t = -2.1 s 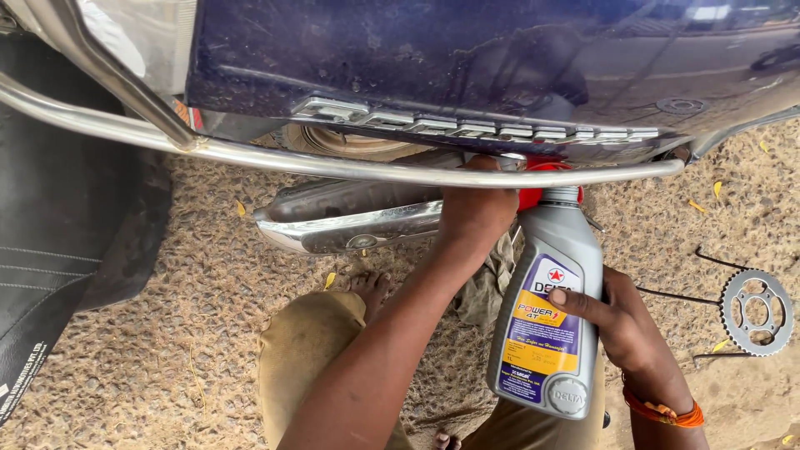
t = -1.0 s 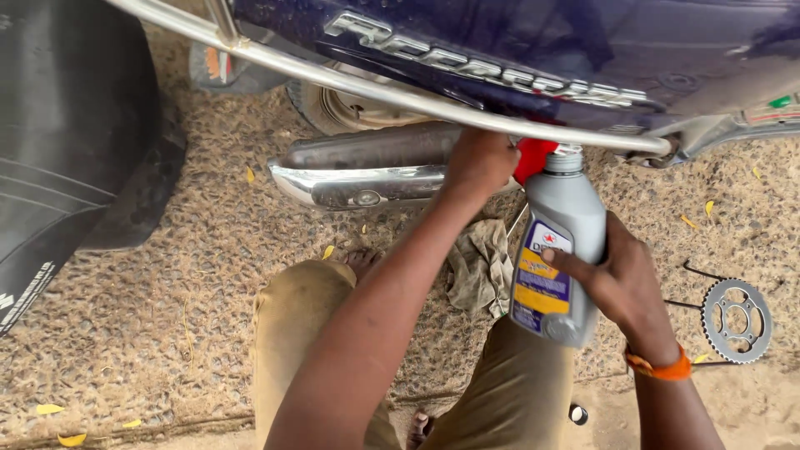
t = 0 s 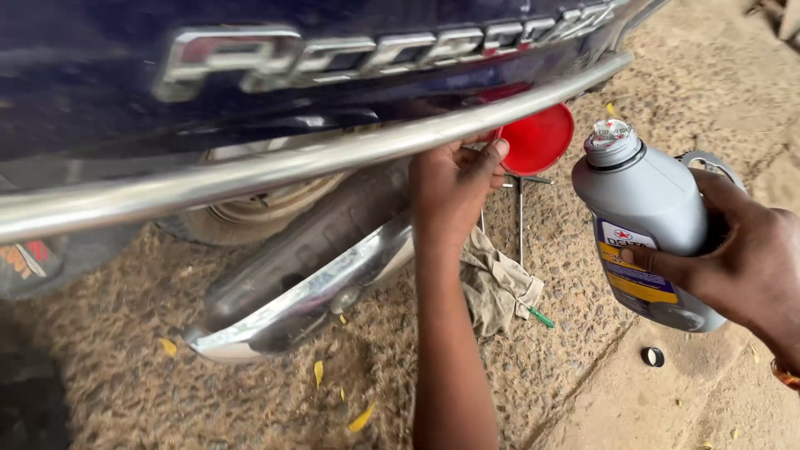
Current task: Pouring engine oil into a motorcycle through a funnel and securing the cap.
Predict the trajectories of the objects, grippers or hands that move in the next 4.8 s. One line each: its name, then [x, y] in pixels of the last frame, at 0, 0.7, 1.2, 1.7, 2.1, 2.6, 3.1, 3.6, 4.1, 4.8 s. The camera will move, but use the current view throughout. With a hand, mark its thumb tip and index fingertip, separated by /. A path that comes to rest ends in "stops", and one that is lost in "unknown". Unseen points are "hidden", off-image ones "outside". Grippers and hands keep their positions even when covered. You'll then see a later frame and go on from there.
grey engine oil bottle: [650, 231] [639, 235] [658, 238] [668, 241] [669, 241] [672, 241] [673, 237] stops
left hand: [503, 143]/[495, 137] [504, 146]/[502, 140] [505, 148]/[503, 152] stops
right hand: [632, 261]/[673, 182] [615, 253]/[650, 192] [623, 245]/[654, 181] [630, 240]/[656, 176] [629, 235]/[659, 177] [625, 230]/[657, 178] [631, 228]/[656, 174] stops

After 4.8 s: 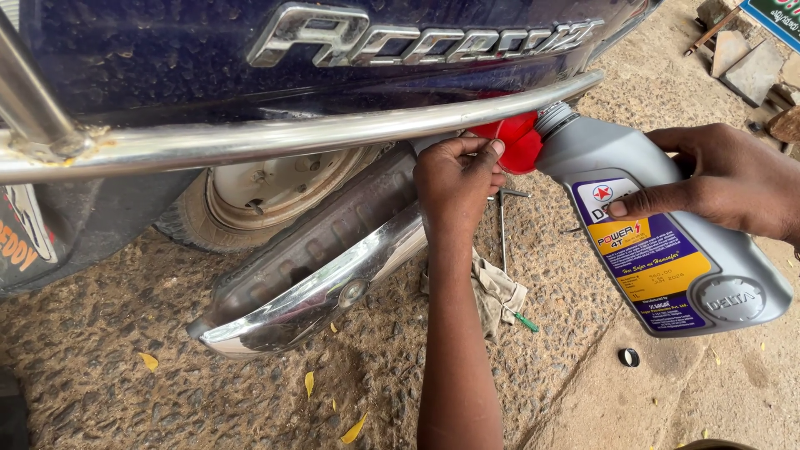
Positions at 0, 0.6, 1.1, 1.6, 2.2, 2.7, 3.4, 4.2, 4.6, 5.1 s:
grey engine oil bottle: [651, 222] [654, 221] [658, 221] [661, 222] [662, 217] [671, 217] [669, 215] [662, 214] [664, 215] [671, 216]
right hand: [614, 213]/[631, 168] [613, 214]/[630, 169] [614, 216]/[634, 167] [615, 219]/[635, 166] [616, 210]/[635, 164] [622, 207]/[645, 160] [621, 204]/[644, 157] [618, 205]/[632, 154] stops

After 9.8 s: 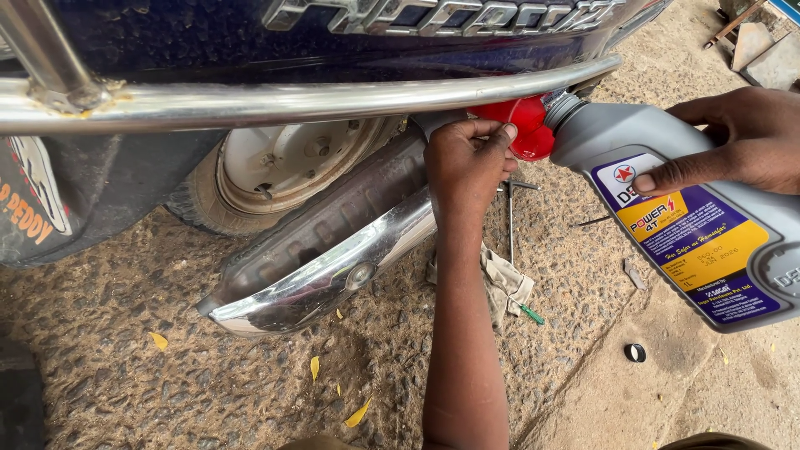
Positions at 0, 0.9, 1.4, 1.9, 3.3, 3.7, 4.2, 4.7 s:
grey engine oil bottle: [689, 209] [690, 206] [640, 206] [567, 217] [609, 256] [602, 254] stops
red plastic funnel: [525, 124] [521, 123] [520, 120] [532, 122] [503, 126] [518, 121] [528, 120] [533, 120]
black bottle cap: [635, 354] [635, 354] [635, 354] [635, 354] [635, 354] [630, 346] [691, 250] [664, 226]
left hand: [510, 127]/[505, 129] [509, 127]/[505, 129] [509, 127]/[505, 130] [506, 128]/[502, 128] [493, 134]/[484, 135] [509, 123]/[498, 128] [517, 126]/[509, 131] [522, 124]/[514, 128]
right hand: [640, 191]/[657, 143] [643, 186]/[657, 142] [622, 203]/[634, 161] [564, 251]/[574, 206] [580, 291]/[607, 273] [621, 348]/[627, 328] [677, 255]/[697, 250] [664, 233]/[661, 214]

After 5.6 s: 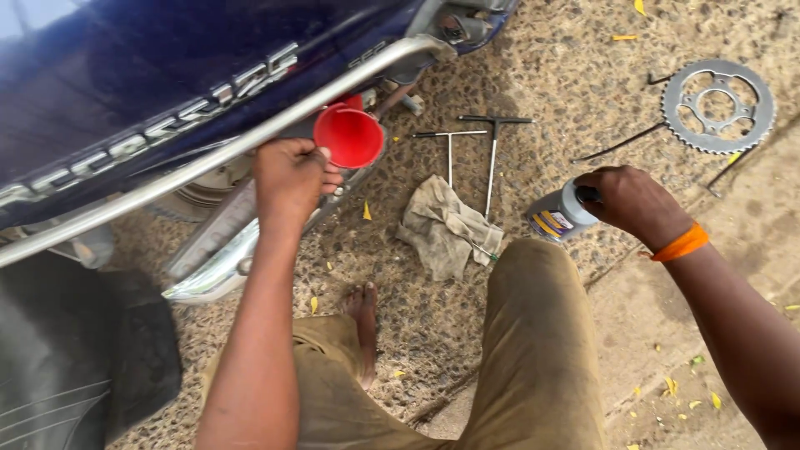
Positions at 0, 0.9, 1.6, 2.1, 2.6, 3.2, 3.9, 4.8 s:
grey engine oil bottle: [561, 211] [561, 211] [561, 211] [561, 211] [561, 211] [561, 211] [561, 211] [502, 213]
red plastic funnel: [349, 134] [346, 173] [249, 154] [222, 162] [414, 233] hidden hidden [189, 419]
black bottle cap: [586, 194] [592, 189] [592, 189] [592, 189] [592, 189] [592, 189] [592, 189] [505, 201]
left hand: [323, 147]/[330, 148] [351, 195]/[346, 190] [307, 148]/[303, 136] [305, 153]/[302, 139] [310, 181]/[300, 189] [300, 218]/[275, 230] [309, 223]/[278, 225] [487, 271]/[430, 172]
right hand: [584, 201]/[576, 184] [406, 205]/[411, 170] [360, 165]/[365, 134] [361, 165]/[361, 138] [523, 263]/[520, 234] [320, 296]/[317, 278] [371, 259]/[372, 244] [483, 245]/[458, 169]

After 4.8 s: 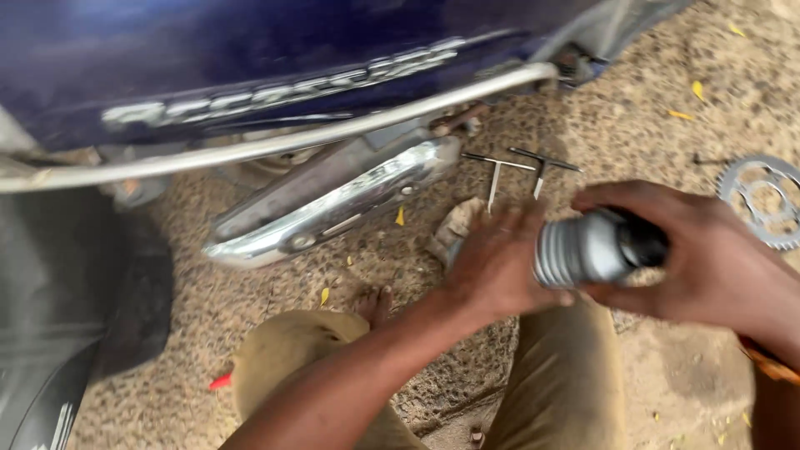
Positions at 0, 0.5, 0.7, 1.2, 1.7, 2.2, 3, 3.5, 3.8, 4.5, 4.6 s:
grey engine oil bottle: [556, 251] [533, 271] [501, 279] [488, 269] [474, 217] [481, 222] [483, 231] [491, 251] [485, 236] [481, 224] [479, 224]
black bottle cap: [642, 243] [627, 226] [610, 239] [612, 227] [583, 203] [582, 200] [584, 219] [582, 221] [583, 218] [571, 203] [568, 201]
left hand: [567, 305]/[537, 195] [531, 323]/[537, 248] [496, 327]/[524, 262] [485, 325]/[521, 252] [491, 255]/[490, 175] [492, 264]/[487, 184] [497, 274]/[494, 192] [493, 300]/[506, 225] [499, 282]/[498, 206] [497, 271]/[493, 188] [494, 270]/[490, 187]
right hand: [593, 280]/[586, 200] [654, 249]/[618, 235] [631, 252]/[594, 229] [634, 253]/[599, 217] [595, 235]/[577, 190] [584, 217]/[584, 190] [571, 204]/[606, 215] [598, 248]/[572, 218] [597, 202]/[626, 218] [585, 212]/[583, 141] [585, 211]/[581, 147]

